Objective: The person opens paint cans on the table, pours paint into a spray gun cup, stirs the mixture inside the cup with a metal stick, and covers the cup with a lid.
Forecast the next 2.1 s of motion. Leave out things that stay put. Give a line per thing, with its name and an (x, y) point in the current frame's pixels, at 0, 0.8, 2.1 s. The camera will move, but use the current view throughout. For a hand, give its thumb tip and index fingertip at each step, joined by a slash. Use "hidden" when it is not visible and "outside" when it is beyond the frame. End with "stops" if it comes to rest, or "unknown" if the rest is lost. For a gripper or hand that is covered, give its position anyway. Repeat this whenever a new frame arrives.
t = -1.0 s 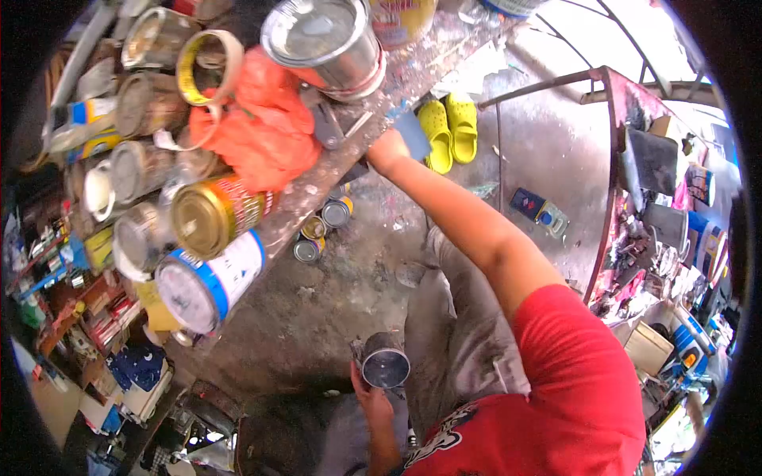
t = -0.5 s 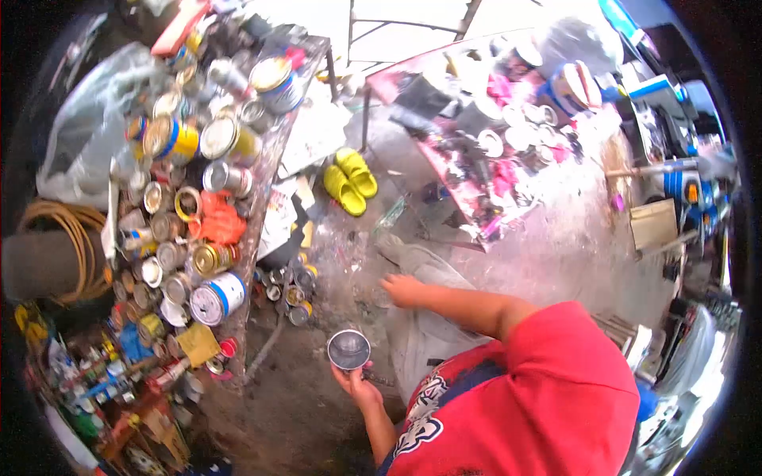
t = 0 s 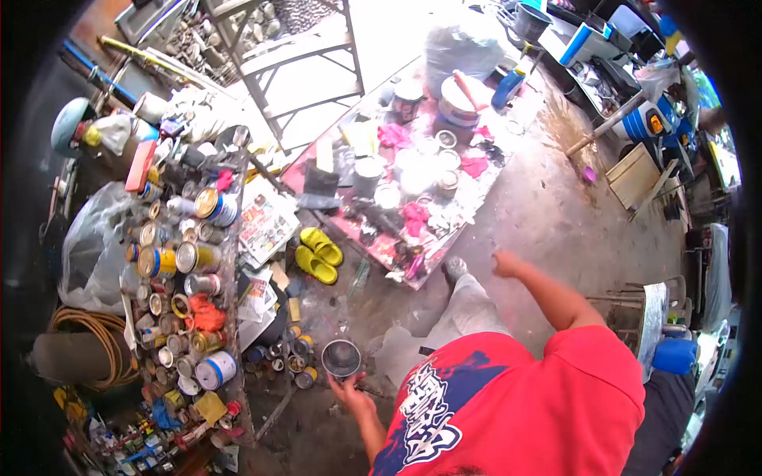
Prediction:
spray gun with paint cup: (342, 359) (483, 260) (578, 301)
round translucent cup lid: hidden (506, 145) (603, 300)
left hand: (352, 374)/(330, 367) (500, 264)/(484, 262) (596, 304)/(577, 316)
right hand: (492, 271)/(493, 259) (508, 129)/(511, 113) (615, 293)/(612, 293)

